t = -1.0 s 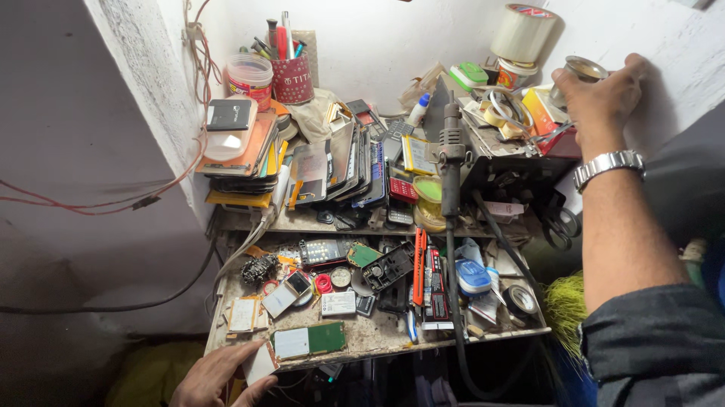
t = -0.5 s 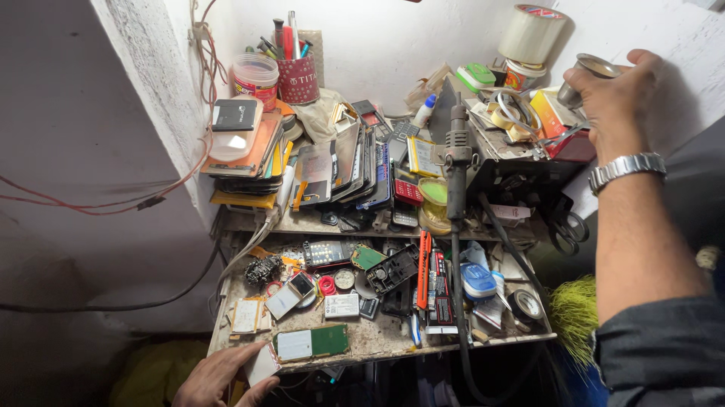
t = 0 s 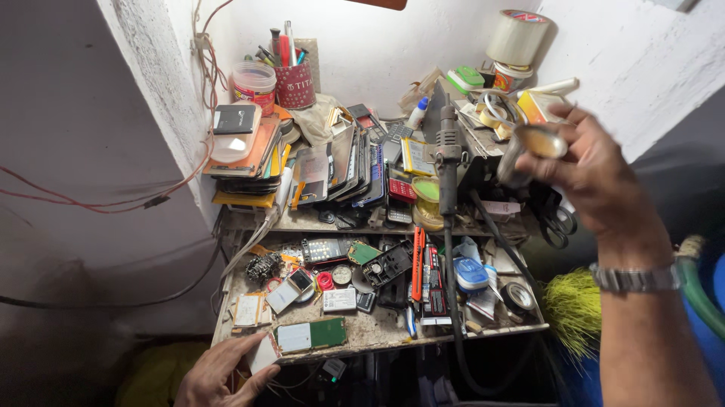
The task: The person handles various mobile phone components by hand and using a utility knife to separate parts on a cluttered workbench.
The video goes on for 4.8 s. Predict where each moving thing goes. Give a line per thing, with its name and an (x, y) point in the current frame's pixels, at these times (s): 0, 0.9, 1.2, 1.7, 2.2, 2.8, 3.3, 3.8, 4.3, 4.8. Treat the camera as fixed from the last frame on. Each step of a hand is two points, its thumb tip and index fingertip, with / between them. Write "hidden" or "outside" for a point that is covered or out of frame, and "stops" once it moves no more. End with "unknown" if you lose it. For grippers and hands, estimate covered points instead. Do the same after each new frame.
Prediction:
small steel cup: (530, 156) hidden hidden hidden hidden outside outside hidden hidden hidden

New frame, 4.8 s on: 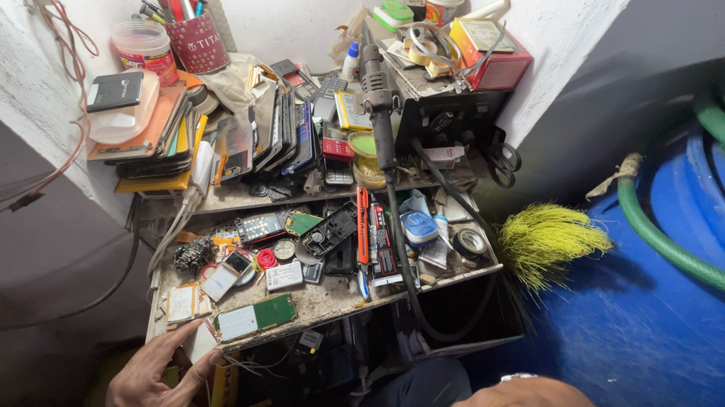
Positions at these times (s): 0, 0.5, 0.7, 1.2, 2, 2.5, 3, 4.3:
small steel cup: hidden hidden (530, 276) outside (490, 0) (498, 1) (446, 16) hidden
small flat white phone component: (201, 343) (200, 344) (199, 342) (203, 342) (210, 348) (211, 344) (187, 345) (115, 369)
left hand: (215, 352)/(197, 322) (213, 355)/(194, 323) (214, 352)/(193, 322) (218, 351)/(198, 318) (223, 357)/(210, 322) (227, 351)/(209, 315) (202, 358)/(180, 322) (114, 380)/(127, 349)

